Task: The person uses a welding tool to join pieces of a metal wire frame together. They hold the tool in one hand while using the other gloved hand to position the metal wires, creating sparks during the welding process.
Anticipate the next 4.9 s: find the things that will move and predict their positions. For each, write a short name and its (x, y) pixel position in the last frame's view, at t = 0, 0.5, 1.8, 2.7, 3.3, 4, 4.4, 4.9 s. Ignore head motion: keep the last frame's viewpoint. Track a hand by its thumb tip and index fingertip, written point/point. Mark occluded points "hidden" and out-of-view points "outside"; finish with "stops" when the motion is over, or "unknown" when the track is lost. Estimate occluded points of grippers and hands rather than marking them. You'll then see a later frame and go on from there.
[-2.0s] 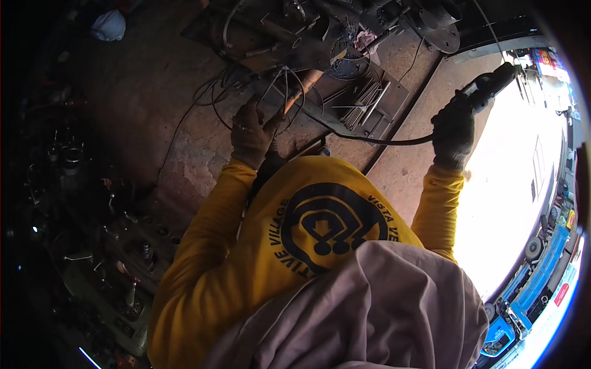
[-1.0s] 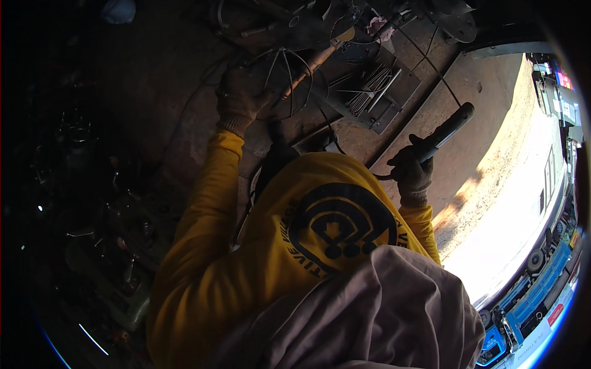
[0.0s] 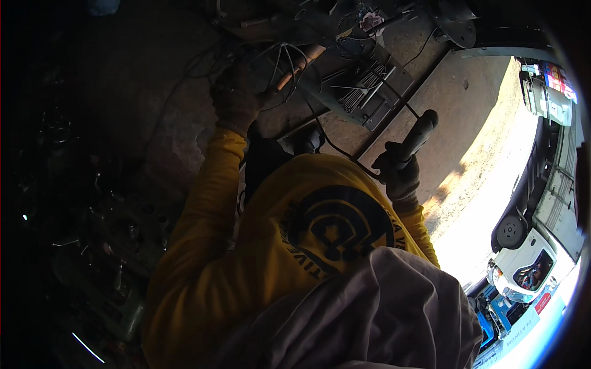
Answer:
curved metal wire frame: (272, 72) (271, 72) (271, 70) (273, 70) (271, 70) (253, 103) (250, 114) (253, 124)
black welding electrode holder with rod: (415, 138) (400, 150) (394, 149) (392, 144) (388, 143) (373, 169) (365, 179) (367, 184)
left hand: (275, 87)/(245, 57) (273, 88)/(246, 59) (273, 88)/(245, 54) (273, 84)/(247, 58) (270, 88)/(241, 59) (258, 120)/(232, 90) (249, 133)/(220, 103) (258, 139)/(234, 110)
right hand: (385, 159)/(389, 142) (370, 167)/(376, 153) (364, 169)/(372, 151) (365, 162)/(371, 147) (359, 167)/(367, 147) (346, 193)/(352, 177) (340, 202)/(346, 186) (342, 205)/(348, 189)

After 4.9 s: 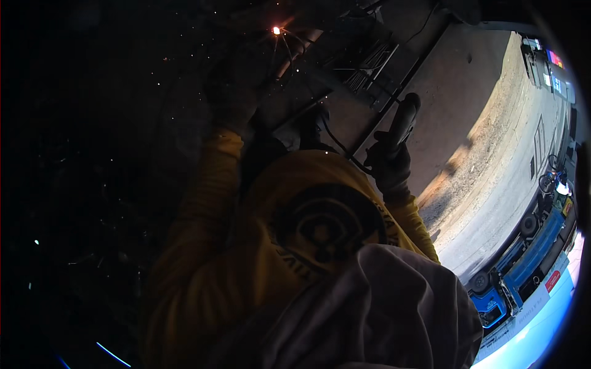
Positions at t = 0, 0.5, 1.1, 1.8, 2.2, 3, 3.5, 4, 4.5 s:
black welding electrode holder with rod: (401, 125) (398, 123) (406, 121) (403, 121) (403, 122) (420, 120) (429, 120) (405, 120) (428, 117)
right hand: (374, 150)/(379, 133) (372, 153)/(376, 136) (380, 145)/(383, 130) (375, 148)/(380, 132) (375, 148)/(380, 133) (391, 142)/(392, 125) (401, 140)/(404, 124) (380, 145)/(382, 131) (394, 138)/(400, 121)

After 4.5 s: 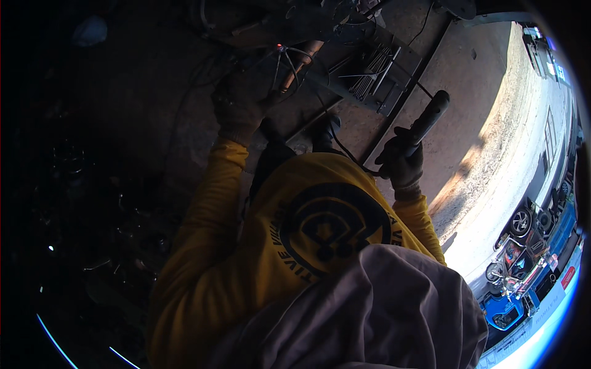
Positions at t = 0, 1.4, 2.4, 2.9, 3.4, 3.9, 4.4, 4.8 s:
curved metal wire frame: (273, 73) (265, 62) (251, 76) (234, 70) (281, 60) (288, 69) (287, 65) (286, 73)
left hand: (282, 91)/(246, 64) (271, 87)/(215, 53) (256, 104)/(206, 73) (257, 98)/(191, 62) (284, 92)/(233, 45) (305, 101)/(266, 55) (314, 102)/(273, 49) (313, 104)/(269, 60)
right hand: (392, 145)/(398, 126) (508, 30)/(519, 28) unknown

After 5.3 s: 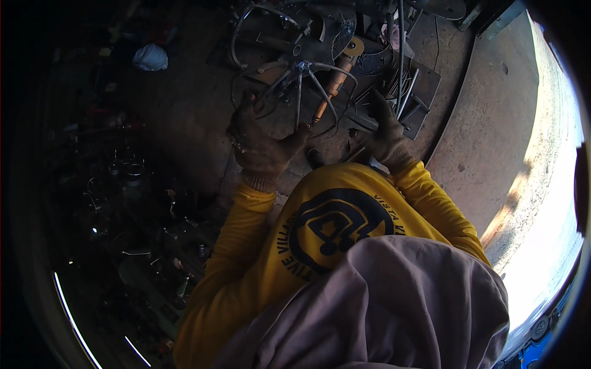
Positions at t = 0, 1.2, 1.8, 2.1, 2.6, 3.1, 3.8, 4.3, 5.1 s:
curved metal wire frame: (295, 95) (287, 78) (259, 74) (247, 70) (247, 68) (269, 79) (281, 55) (265, 61) (253, 69)
left hand: (310, 122)/(252, 92) (277, 113)/(248, 80) (243, 100)/(225, 69) (232, 96)/(206, 63) (231, 99)/(211, 74) (267, 103)/(240, 76) (287, 95)/(299, 73) (275, 111)/(255, 55) (262, 105)/(235, 53)
right hand: (351, 136)/(374, 92) (319, 95)/(332, 66) (337, 32)/(336, 28) (383, 80)/(367, 75) (269, 103)/(293, 71) (294, 91)/(299, 82) (302, 89)/(299, 80) (336, 111)/(349, 96) (292, 120)/(300, 105)

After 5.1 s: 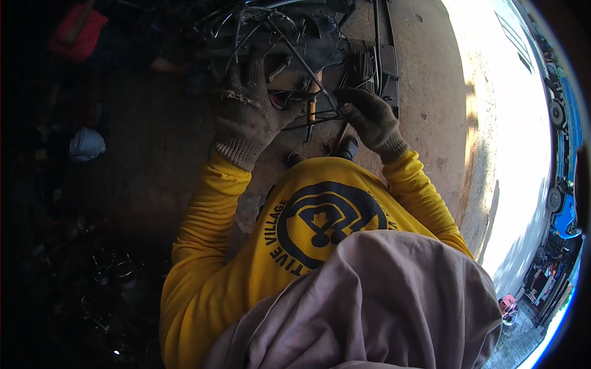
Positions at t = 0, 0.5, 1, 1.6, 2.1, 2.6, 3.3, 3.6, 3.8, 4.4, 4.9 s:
curved metal wire frame: (282, 66) (278, 62) (306, 70) (331, 74) (336, 78) (343, 87) (318, 59) (314, 60) (312, 59) (295, 40) (293, 49)
left hand: (305, 103)/(261, 49) (308, 103)/(271, 51) (346, 126)/(355, 99) (318, 127)/(328, 102) (318, 132)/(328, 108) (331, 112)/(347, 90) (289, 84)/(290, 58) (255, 73)/(266, 62) (251, 80)/(263, 60) (302, 94)/(288, 53) (300, 103)/(294, 67)
right hand: (342, 108)/(337, 95) (324, 95)/(318, 89) (352, 97)/(343, 83) (373, 86)/(364, 81) (381, 83)/(374, 81) (396, 69)/(384, 70) (416, 65)/(398, 64) (418, 68)/(395, 68) (419, 67)/(390, 66) (401, 68)/(376, 63) (349, 92)/(339, 79)

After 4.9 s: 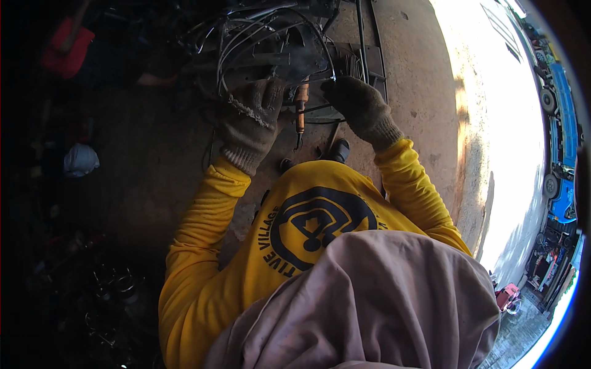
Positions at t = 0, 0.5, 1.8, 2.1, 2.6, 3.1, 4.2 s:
curved metal wire frame: (277, 60) (283, 59) (271, 88) (256, 77) (265, 88) (262, 88) (259, 95)
black welding electrode holder with rod: hidden hidden hidden outside hidden hidden (413, 102)
left hand: (287, 114)/(279, 79) (298, 94)/(274, 32) (279, 113)/(228, 102) (264, 91)/(228, 89) (248, 92)/(234, 94) (250, 95)/(224, 96) (253, 110)/(219, 103)
right hand: (335, 100)/(325, 87) (335, 97)/(329, 87) outside stops

